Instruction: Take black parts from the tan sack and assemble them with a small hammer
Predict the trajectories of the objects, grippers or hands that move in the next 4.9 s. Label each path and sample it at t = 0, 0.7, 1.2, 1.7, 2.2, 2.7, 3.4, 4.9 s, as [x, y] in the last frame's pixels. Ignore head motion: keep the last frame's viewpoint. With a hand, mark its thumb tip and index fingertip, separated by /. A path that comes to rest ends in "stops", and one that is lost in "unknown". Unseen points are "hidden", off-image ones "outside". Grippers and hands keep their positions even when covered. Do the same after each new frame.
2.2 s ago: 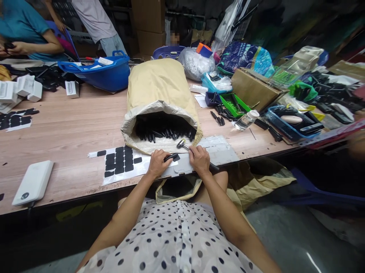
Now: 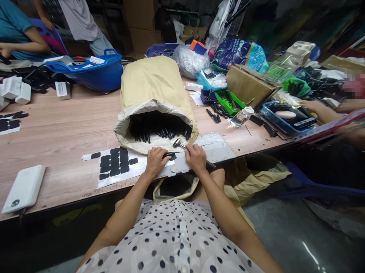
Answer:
small metal hammer with black handle: [185, 148] [182, 154] [176, 159] [186, 145] [185, 145] [184, 145] [184, 146] [180, 153]
black oblong plastic part: [169, 155] [167, 155] [166, 155] [168, 155] [181, 173] hidden hidden hidden
black oblong plastic part: hidden hidden hidden hidden hidden hidden [149, 137] [167, 154]
left hand: [169, 156]/[168, 155] [168, 157]/[169, 154] [168, 157]/[169, 155] [168, 157]/[169, 155] [178, 176]/[180, 173] [175, 189]/[179, 182] [150, 138]/[149, 138] [166, 156]/[167, 154]
right hand: [186, 150]/[184, 147] [184, 158]/[179, 153] [179, 161]/[174, 156] [187, 146]/[184, 144] [186, 147]/[184, 144] [185, 147]/[184, 144] [185, 148]/[183, 144] [183, 157]/[178, 151]

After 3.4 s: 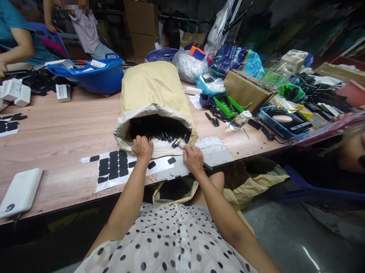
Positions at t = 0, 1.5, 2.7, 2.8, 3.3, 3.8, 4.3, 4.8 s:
small metal hammer with black handle: [183, 149] [180, 156] [184, 148] stops
black oblong plastic part: [149, 140] [166, 157] [167, 158] [167, 159] hidden hidden hidden hidden
black oblong plastic part: hidden hidden hidden hidden hidden [144, 141] [145, 140] [169, 155]
left hand: [149, 140]/[148, 140] [166, 159]/[167, 157] [167, 159]/[167, 158] [169, 161]/[169, 160] [173, 192]/[176, 190] [184, 188]/[183, 191] [146, 143]/[144, 144] [167, 157]/[167, 156]
right hand: [184, 150]/[183, 147] [183, 160]/[177, 154] [185, 150]/[183, 147] stops

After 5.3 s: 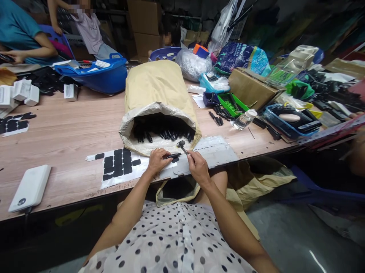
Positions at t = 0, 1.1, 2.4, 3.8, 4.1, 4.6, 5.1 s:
black oblong plastic part: hidden hidden [157, 141] [171, 153] [171, 153] [173, 153] [176, 158]
left hand: [170, 158]/[171, 156] [172, 159]/[172, 157] [161, 141]/[159, 142] [171, 155]/[173, 153] [172, 156]/[173, 153] [172, 156]/[173, 154] [176, 162]/[176, 160]

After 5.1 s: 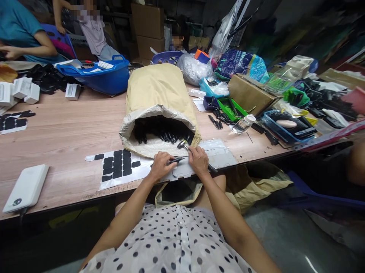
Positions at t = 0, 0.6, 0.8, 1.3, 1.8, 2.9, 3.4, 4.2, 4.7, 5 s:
small metal hammer with black handle: [188, 150] [189, 149] [188, 150] [188, 150] [188, 149] [189, 150] [182, 161] [189, 151] stops
black oblong plastic part: hidden hidden hidden hidden [155, 142] [170, 158] stops
left hand: [176, 164]/[176, 162] [178, 195]/[180, 192] [183, 174]/[184, 174] [149, 131]/[142, 127] [157, 145]/[156, 135] [170, 159]/[171, 157] stops
right hand: [190, 151]/[188, 148] [190, 151]/[188, 147] [190, 151]/[188, 147] [190, 152]/[187, 148] [190, 152]/[187, 148] [191, 152]/[187, 148] [186, 162]/[181, 159] [191, 152]/[188, 149] stops

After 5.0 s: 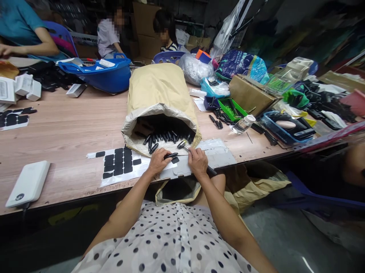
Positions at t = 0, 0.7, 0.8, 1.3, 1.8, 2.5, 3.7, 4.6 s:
small metal hammer with black handle: [189, 151] [188, 151] [188, 151] [188, 150] [185, 162] [186, 162] [188, 163] [188, 166]
right hand: [190, 153]/[188, 149] [189, 152]/[187, 148] [189, 152]/[187, 148] [190, 152]/[186, 148] [189, 166]/[183, 160] [189, 168]/[182, 160] stops

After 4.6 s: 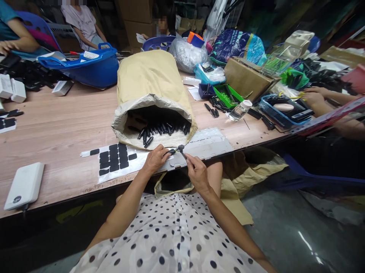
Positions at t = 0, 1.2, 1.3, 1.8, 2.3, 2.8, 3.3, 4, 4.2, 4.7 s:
small metal hammer with black handle: [185, 157] [180, 155] [180, 155] [178, 156] [185, 149] stops
black oblong plastic part: [170, 152] [171, 153] [171, 152] [169, 151] [171, 152] [167, 155] [166, 156] [165, 157] [165, 156] [180, 180]
left hand: [169, 153]/[170, 154] [168, 151]/[168, 156] [168, 151]/[169, 155] [169, 152]/[169, 155] [168, 149]/[168, 154] [169, 151]/[171, 154] [167, 152]/[171, 154] [166, 153]/[170, 156] [166, 152]/[170, 156] [181, 176]/[179, 181]
right hand: [188, 160]/[182, 154] [184, 157]/[178, 150] [184, 157]/[177, 151] [183, 157]/[176, 152] [188, 153]/[182, 147] stops

